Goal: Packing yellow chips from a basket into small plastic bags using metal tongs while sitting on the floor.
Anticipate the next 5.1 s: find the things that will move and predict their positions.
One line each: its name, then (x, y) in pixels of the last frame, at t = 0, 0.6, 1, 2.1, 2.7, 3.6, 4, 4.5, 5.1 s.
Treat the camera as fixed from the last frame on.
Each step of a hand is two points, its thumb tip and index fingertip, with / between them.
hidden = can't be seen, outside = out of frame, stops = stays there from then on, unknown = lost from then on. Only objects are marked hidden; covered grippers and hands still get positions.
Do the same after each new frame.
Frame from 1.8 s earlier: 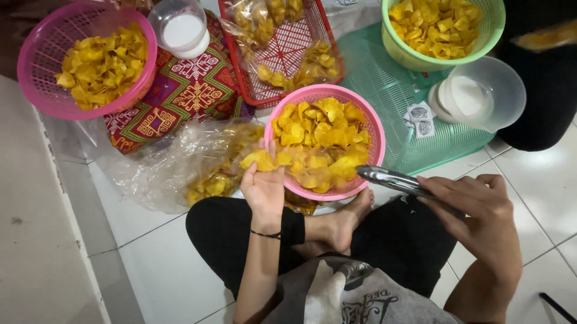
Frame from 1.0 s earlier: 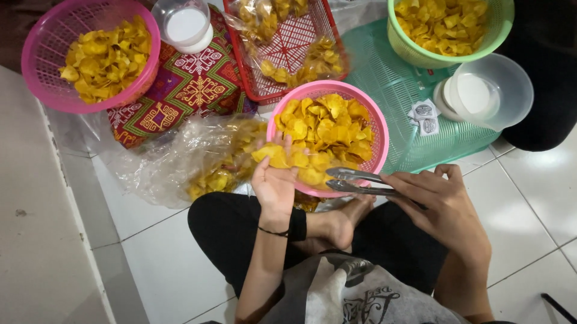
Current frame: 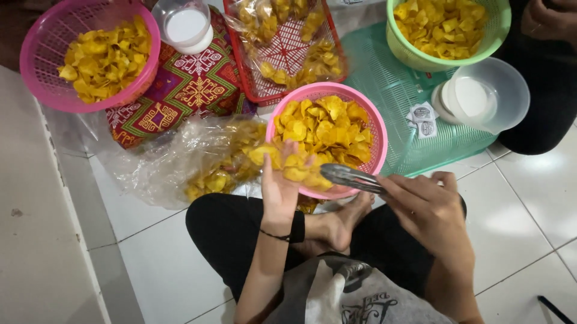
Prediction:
metal tongs: (362, 181) (380, 160) (368, 149) (357, 165) (357, 161) (362, 164) (359, 165) (362, 164) (358, 158)
small clear plastic bag with yellow chips: (291, 166) (284, 171) (276, 176) (269, 181) (272, 186) (266, 182) (259, 184) (254, 186) (253, 185)
left hand: (265, 152)/(276, 141) (258, 162)/(263, 154) (249, 165)/(253, 158) (242, 172)/(248, 163) (246, 175)/(252, 166) (240, 172)/(245, 164) (231, 176)/(236, 166) (226, 177)/(232, 169) (225, 176)/(230, 169)
right hand: (385, 196)/(379, 181) (385, 176)/(384, 158) (381, 153)/(371, 145) (365, 172)/(363, 162) (364, 171)/(360, 158) (371, 179)/(374, 155) (373, 175)/(366, 159) (378, 172)/(371, 158) (374, 166)/(367, 155)

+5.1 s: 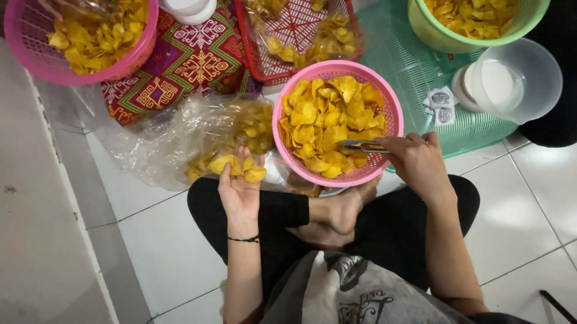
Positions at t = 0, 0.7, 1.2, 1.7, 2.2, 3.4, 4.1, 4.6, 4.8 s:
metal tongs: (368, 147) (395, 156) (394, 154) (382, 135) (387, 136) (403, 160) (357, 163) (396, 145) (377, 150)
small clear plastic bag with yellow chips: (256, 172) (270, 154) (267, 144) (267, 145) (270, 145) (280, 144) (297, 146) (274, 148) (273, 148)
left hand: (227, 162)/(232, 154) (241, 151)/(246, 135) (234, 141)/(237, 129) (236, 142)/(241, 128) (238, 143)/(244, 128) (252, 145)/(260, 123) (278, 136)/(281, 120) (241, 148)/(253, 128) (236, 147)/(246, 130)
right hand: (384, 155)/(378, 143) (405, 174)/(409, 153) (408, 173)/(407, 150) (403, 142)/(397, 135) (411, 139)/(405, 130) (421, 186)/(419, 159) (380, 171)/(368, 158) (418, 167)/(415, 140) (388, 166)/(385, 148)

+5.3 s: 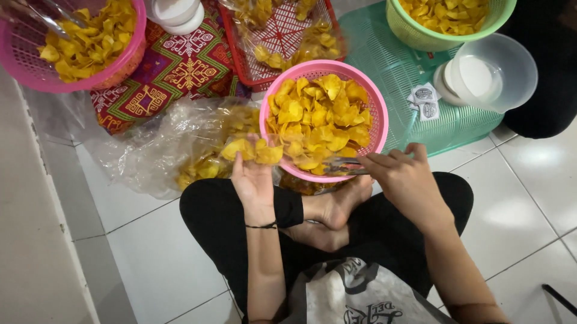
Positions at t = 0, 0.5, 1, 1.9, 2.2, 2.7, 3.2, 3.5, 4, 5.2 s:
metal tongs: (353, 167) (346, 161) (342, 159) (346, 160) (355, 160) (409, 159) (401, 168) (379, 166) (351, 163) (352, 161)
small clear plastic bag with yellow chips: (270, 153) (273, 154) (272, 154) (271, 155) (269, 154) (281, 155) (284, 155) (288, 154) (295, 153) (297, 150)
left hand: (238, 151)/(242, 140) (242, 150)/(244, 138) (243, 149)/(245, 137) (239, 150)/(241, 139) (237, 151)/(238, 138) (249, 154)/(259, 138) (253, 155)/(263, 137) (259, 153)/(260, 146) (271, 147)/(265, 138) (276, 147)/(274, 134)
right hand: (371, 170)/(360, 162) (368, 159)/(355, 157) (362, 157)/(346, 153) (367, 159)/(351, 154) (377, 159)/(363, 156) (426, 181)/(429, 156) (419, 190)/(419, 163) (398, 187)/(394, 161) (371, 171)/(363, 159) (378, 169)/(365, 159)

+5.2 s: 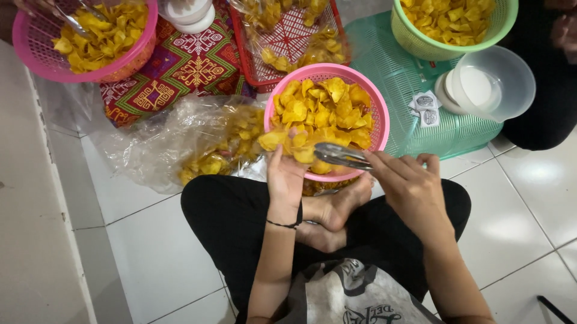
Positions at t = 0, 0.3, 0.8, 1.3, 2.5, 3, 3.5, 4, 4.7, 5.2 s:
metal tongs: (352, 158) (369, 159) (357, 163) (353, 161) (338, 161) (329, 158) (329, 158) (405, 157) (358, 156) (353, 157)
small clear plastic bag with yellow chips: (298, 148) (297, 146) (303, 147) (297, 147) (270, 149) (276, 148) (273, 148) (278, 149) (298, 148) (298, 149)
left hand: (278, 143)/(277, 131) (276, 142)/(272, 132) (279, 141)/(283, 138) (273, 142)/(277, 138) (243, 146)/(246, 132) (251, 147)/(253, 132) (247, 147)/(250, 133) (253, 150)/(262, 137) (276, 144)/(280, 133) (278, 140)/(277, 155)
right hand: (377, 167)/(365, 156) (389, 170)/(382, 155) (381, 170)/(369, 158) (379, 169)/(367, 156) (357, 164)/(345, 160) (346, 161)/(335, 154) (347, 158)/(336, 153) (429, 174)/(426, 153) (387, 158)/(371, 150) (386, 158)/(365, 149)

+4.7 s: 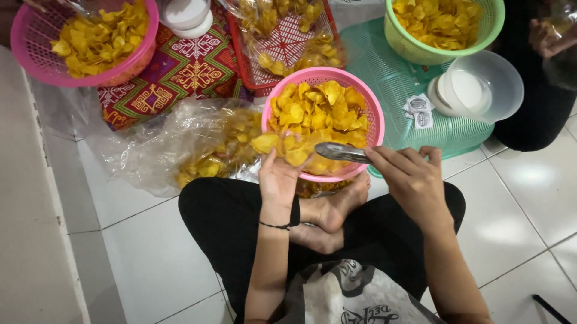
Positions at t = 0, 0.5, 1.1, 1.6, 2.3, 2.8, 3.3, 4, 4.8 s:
metal tongs: (352, 155) (348, 156) (340, 152) (348, 167) (337, 163) (382, 155) (393, 165) (347, 156) (343, 153)
small clear plastic bag with yellow chips: (294, 149) (294, 150) (288, 149) (271, 148) (273, 150) (274, 150) (278, 150) (295, 151) (288, 161)
left hand: (272, 146)/(276, 135) (274, 141)/(273, 156) (270, 147)/(270, 140) (248, 150)/(249, 137) (250, 150)/(249, 138) (251, 151)/(256, 140) (254, 151)/(263, 140) (275, 148)/(277, 137) (263, 158)/(270, 142)
right hand: (380, 157)/(365, 149) (380, 157)/(359, 148) (369, 155)/(352, 147) (365, 171)/(354, 167) (358, 162)/(344, 162) (403, 166)/(392, 149) (421, 176)/(411, 161) (373, 161)/(358, 154) (350, 175)/(353, 139)

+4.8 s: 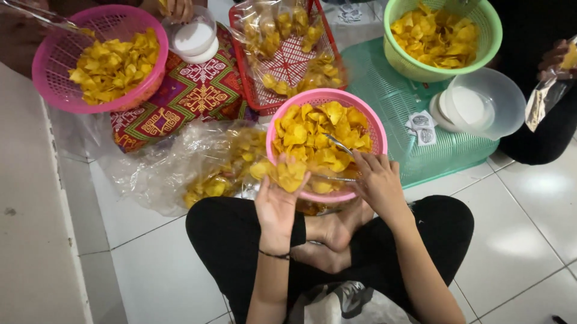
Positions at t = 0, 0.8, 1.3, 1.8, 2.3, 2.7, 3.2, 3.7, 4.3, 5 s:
small clear plastic bag with yellow chips: (290, 175) (332, 193) (398, 154) (406, 113) (357, 42) (312, 63) (303, 66) (294, 71) stops
small empty clear plastic bag: hidden hidden (252, 197) (252, 197) (244, 194) (242, 196) (244, 196) (198, 212) (299, 193) (320, 181)
left hand: (265, 173)/(272, 157) (283, 216)/(297, 199) (236, 201)/(226, 189) (232, 202)/(229, 199) (231, 206)/(224, 209) (233, 206)/(229, 208) (232, 208)/(231, 208) (193, 218)/(193, 212) (235, 203)/(244, 202) (267, 191)/(267, 187)
right hand: (353, 186)/(353, 151) (382, 196)/(367, 166) (458, 163)/(455, 142) (462, 120)/(463, 101) (391, 40)/(384, 32) (328, 53)/(325, 46) (325, 63)/(326, 51) (346, 212)/(335, 223) (344, 166)/(333, 168) (381, 162)/(367, 168)

